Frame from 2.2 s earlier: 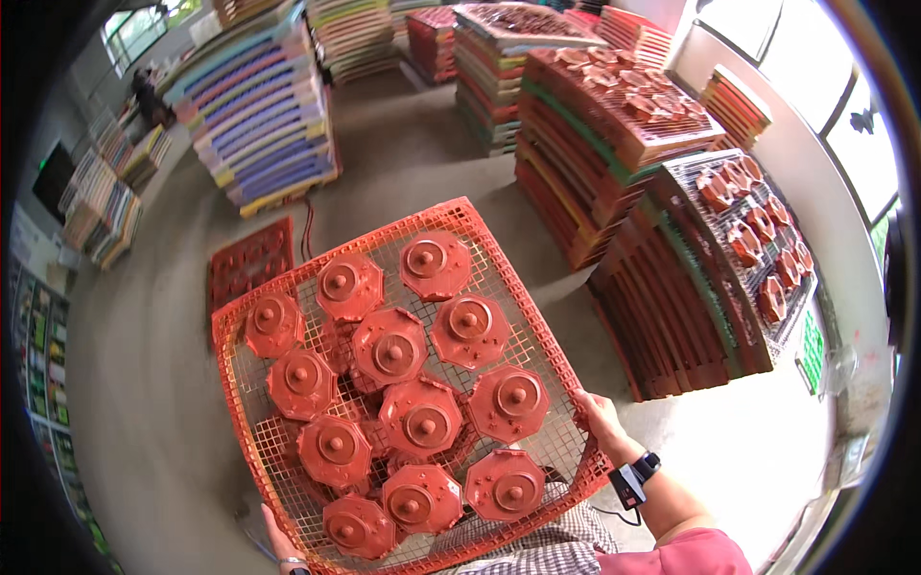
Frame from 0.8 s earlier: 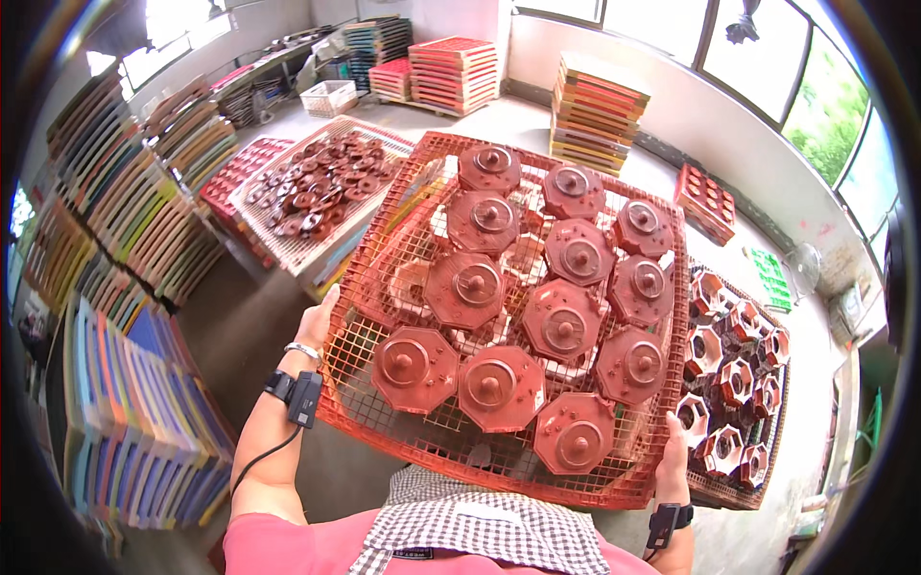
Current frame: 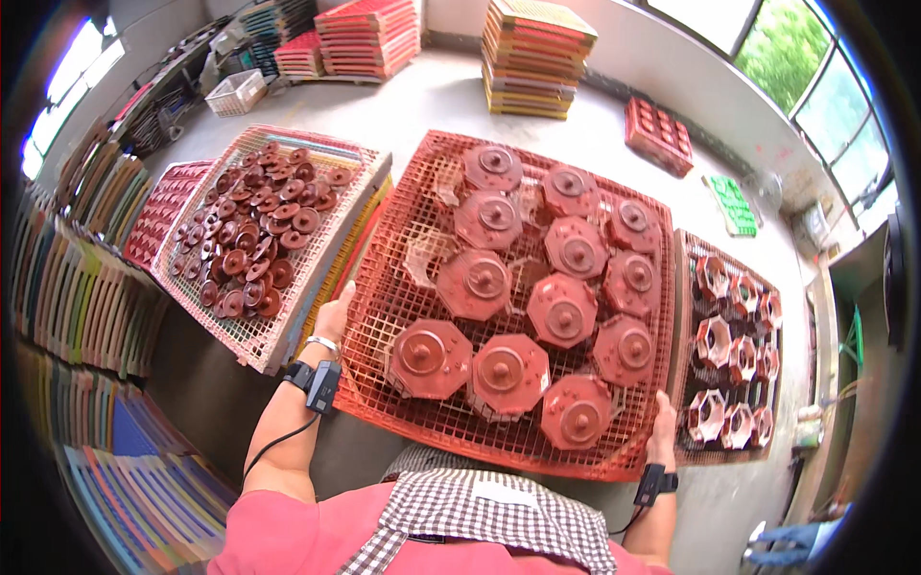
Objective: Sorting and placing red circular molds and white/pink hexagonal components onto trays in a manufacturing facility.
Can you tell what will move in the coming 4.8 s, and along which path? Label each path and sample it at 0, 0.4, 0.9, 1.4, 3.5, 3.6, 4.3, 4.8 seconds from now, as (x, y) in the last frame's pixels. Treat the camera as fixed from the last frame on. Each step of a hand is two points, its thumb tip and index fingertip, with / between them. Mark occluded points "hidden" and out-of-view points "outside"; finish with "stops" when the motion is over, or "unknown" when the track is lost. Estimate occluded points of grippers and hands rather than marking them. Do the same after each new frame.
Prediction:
round red knobbed lid: (499, 369) (504, 365) (520, 364) (536, 353) hidden hidden hidden hidden
round red knobbed lid: (580, 421) (590, 418) (597, 417) (612, 385) hidden hidden hidden hidden
round red knobbed lid: (636, 348) (644, 344) (651, 340) (651, 340) (550, 376) (549, 376) (542, 361) (542, 361)
round red knobbed lid: (563, 318) (573, 315) (578, 310) (578, 310) (578, 310) (588, 309) (586, 315) (585, 315)
round red knobbed lid: (420, 352) (434, 345) (459, 336) stops
round red knobbed lid: (486, 277) (496, 271) (515, 266) stops
round red knobbed lid: (495, 214) (506, 207) (519, 209) stops
round red knobbed lid: (578, 253) (588, 251) (596, 247) stops
round red knobbed lid: (492, 161) (504, 156) (513, 163) stops
red octagonal ceramic pot: (429, 359) (441, 354) (462, 344) stops
red octagonal ceramic pot: (509, 375) (516, 371) (552, 358) stops
red octagonal ceramic pot: (577, 411) (589, 406) (614, 396) stops
red octagonal ceramic pot: (561, 309) (573, 305) (589, 295) stops
red octagonal ceramic pot: (473, 285) (483, 276) (504, 272) stops
red octagonal ceramic pot: (625, 351) (632, 345) (650, 334) stops
red octagonal ceramic pot: (488, 220) (495, 213) (510, 215) stops
left hand: (349, 282)/(351, 310) (350, 285)/(345, 284) (515, 372)/(519, 351) (535, 352)/(530, 346) (549, 326)/(571, 337) (549, 326)/(570, 336) (535, 311)/(561, 321) (534, 312)/(562, 321)
right hand: (660, 395)/(650, 392) (667, 390)/(670, 383) (598, 423)/(604, 410) (620, 386)/(620, 377) (589, 312)/(593, 302) (591, 313)/(595, 302) (590, 310)/(601, 292) (591, 306)/(599, 301)

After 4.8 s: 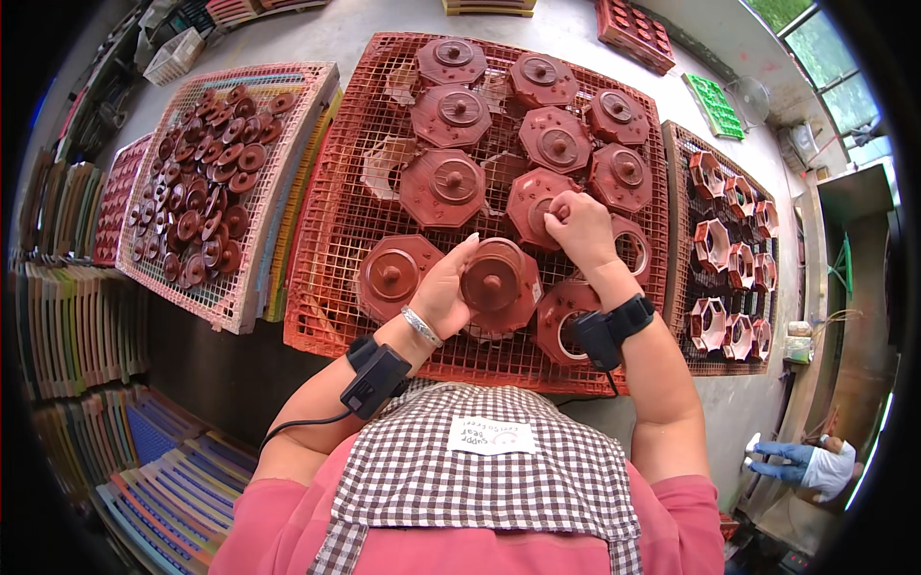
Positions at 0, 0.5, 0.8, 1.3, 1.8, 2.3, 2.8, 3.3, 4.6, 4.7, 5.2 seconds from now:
round red knobbed lid: (550, 216) (485, 276) (490, 270) (494, 261) hidden hidden hidden hidden hidden hidden hidden
round red knobbed lid: (627, 168) (627, 168) (626, 170) (602, 177) (401, 265) (171, 186) (212, 183) hidden hidden hidden hidden
round red knobbed lid: (390, 275) (390, 275) (390, 275) (390, 275) (390, 275) (390, 275) (390, 275) (390, 275) (376, 231) (385, 224) (414, 211)
round red knobbed lid: (453, 181) (453, 181) (453, 181) (453, 181) (453, 181) (453, 181) (453, 181) (453, 181) (473, 179) stops
left hand: (472, 235)/(506, 242) (470, 231)/(508, 246) (484, 246)/(499, 258) (475, 235)/(506, 237) (379, 240)/(399, 248) (166, 176)/(173, 174) (203, 174)/(193, 154) (183, 178)/(184, 172) (360, 200)/(395, 202) (368, 192)/(403, 197) (399, 180)/(426, 181)
right hand: (550, 213)/(559, 207) (499, 258)/(502, 247) (624, 167)/(630, 160) (590, 175)/(588, 167) (436, 264)/(428, 240) (381, 287)/(381, 282) (330, 307)/(330, 296) (430, 264)/(437, 255) (474, 173)/(479, 170) (480, 170)/(483, 168) (470, 169)/(477, 166)

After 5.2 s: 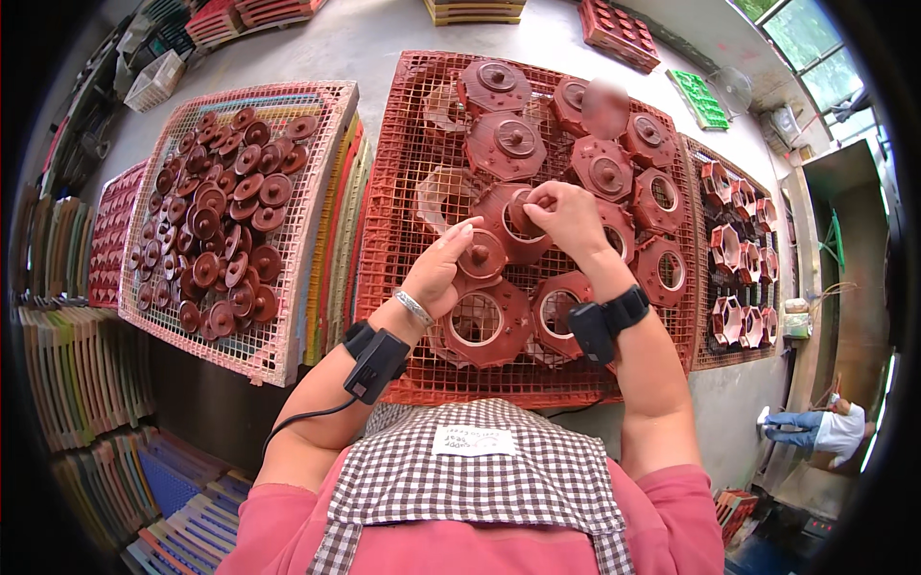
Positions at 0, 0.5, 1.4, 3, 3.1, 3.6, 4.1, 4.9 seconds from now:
round red knobbed lid: (524, 216) (464, 247) (311, 282) (156, 245) (162, 239) hidden hidden hidden
round red knobbed lid: (515, 138) (511, 136) (511, 139) (359, 115) (304, 124) stops
round red knobbed lid: (606, 174) (606, 174) (606, 174) (606, 174) (606, 174) (606, 174) (598, 176) (563, 173)
left hand: (463, 225)/(483, 221) (452, 224)/(474, 218) (290, 266)/(314, 253) (146, 228)/(149, 228) (153, 223)/(157, 226) (142, 232)/(138, 227) (347, 143)/(350, 130) (544, 153)/(552, 148)
right hand: (529, 209)/(532, 204) (513, 155)/(516, 146) (500, 156)/(516, 125) (356, 107)/(368, 99) (296, 121)/(310, 112) (310, 112)/(326, 96) (599, 179)/(603, 173) (634, 136)/(641, 132)

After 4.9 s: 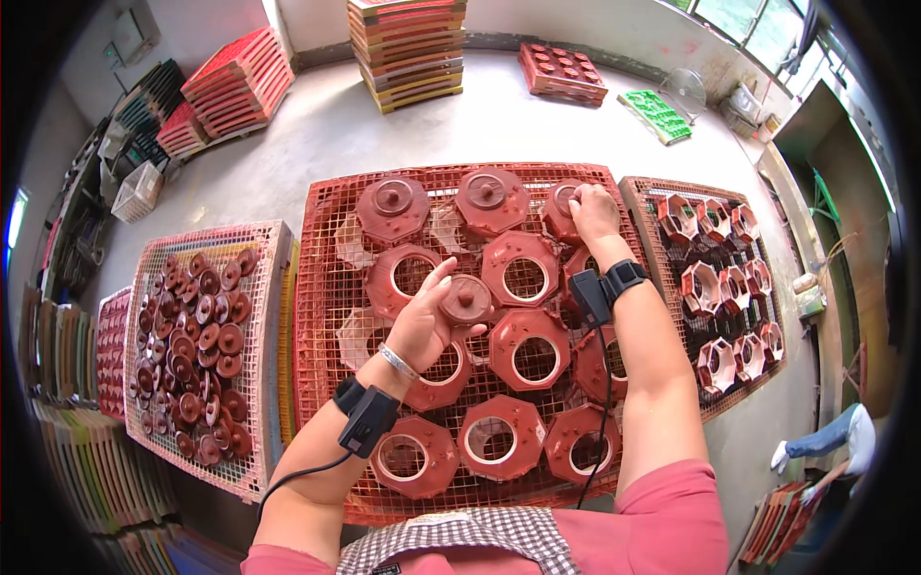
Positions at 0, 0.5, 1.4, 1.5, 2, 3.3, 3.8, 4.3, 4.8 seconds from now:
round red knobbed lid: (571, 200) (472, 277) (284, 388) (268, 414) (216, 464) hidden hidden hidden hidden
round red knobbed lid: (486, 191) (486, 191) (490, 189) (495, 189) (509, 180) hidden hidden hidden hidden
round red knobbed lid: (393, 197) (393, 197) (393, 197) (393, 197) (393, 197) (390, 200) (255, 254) hidden hidden
left hand: (445, 277)/(460, 263) (451, 259)/(484, 261) (267, 386)/(286, 378) (251, 413)/(268, 403) (204, 464)/(213, 450) (148, 404)/(146, 398) (154, 419)/(165, 403) (173, 383)/(178, 381) (227, 404)/(219, 387)
right hand: (570, 202)/(578, 194) (486, 248)/(488, 236) (483, 195)/(502, 170) (486, 198)/(511, 173) (493, 175)/(501, 164) (402, 199)/(408, 187) (273, 258)/(275, 252) (252, 405)/(251, 393) (518, 480)/(531, 443)

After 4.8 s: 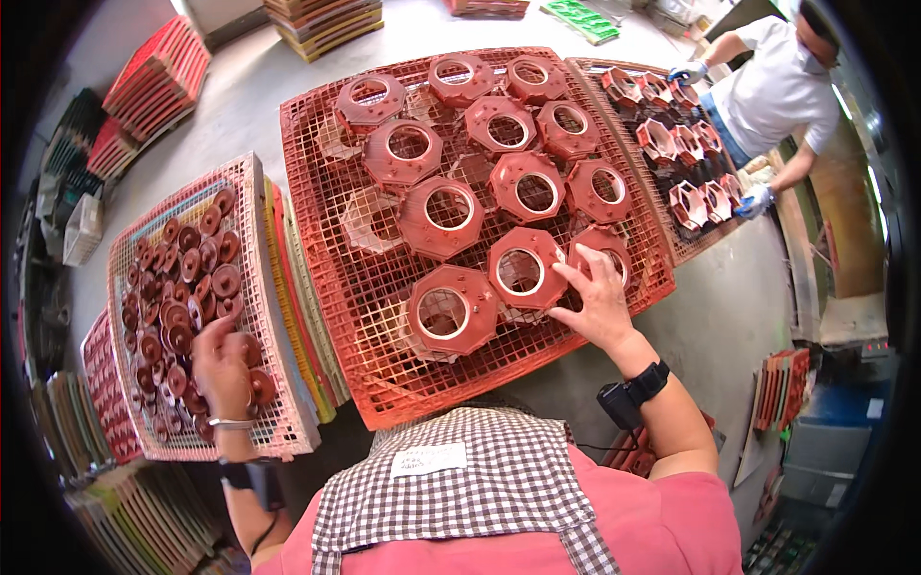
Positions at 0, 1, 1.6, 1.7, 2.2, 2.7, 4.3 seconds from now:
red octagonal ceramic pot: (450, 309) (428, 314) (419, 302) (413, 307) (390, 337) (385, 336) outside
red octagonal ceramic pot: (527, 267) (525, 267) (527, 261) (522, 265) (493, 277) (485, 279) outside
red octagonal ceramic pot: (600, 260) (616, 270) (645, 286) (642, 288) (646, 284) (671, 273) (311, 525)
left hand: (237, 342)/(224, 327) (499, 315)/(502, 293) (487, 316)/(491, 293) (481, 319)/(486, 296) (455, 335)/(457, 310) (446, 339)/(448, 314) outside
right hand: (555, 315)/(558, 268) (586, 306)/(594, 267) (614, 311)/(627, 276) (611, 313)/(623, 278) (619, 308)/(643, 266) (642, 297)/(663, 272) (330, 529)/(289, 522)

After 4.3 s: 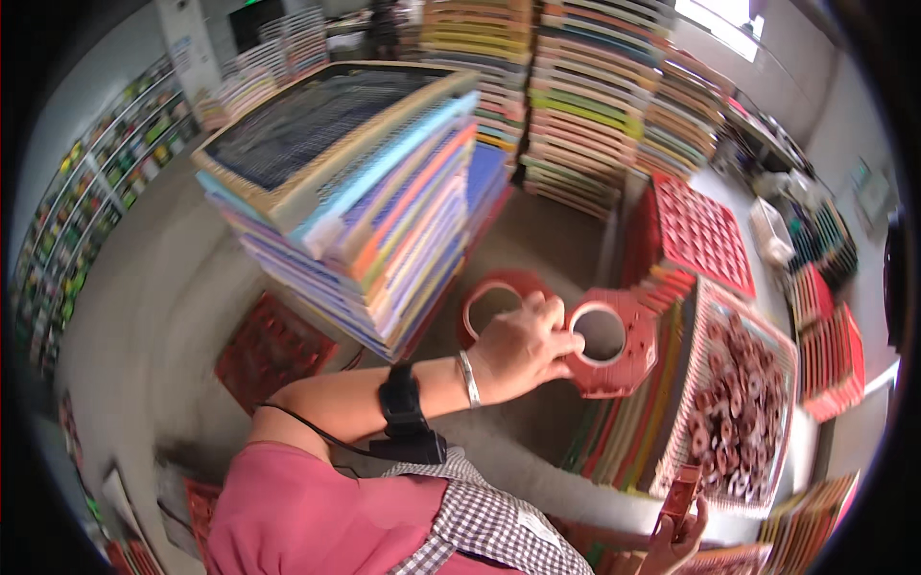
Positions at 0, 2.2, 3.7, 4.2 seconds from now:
right hand: (669, 515)/(700, 500) (534, 411)/(535, 403) outside outside

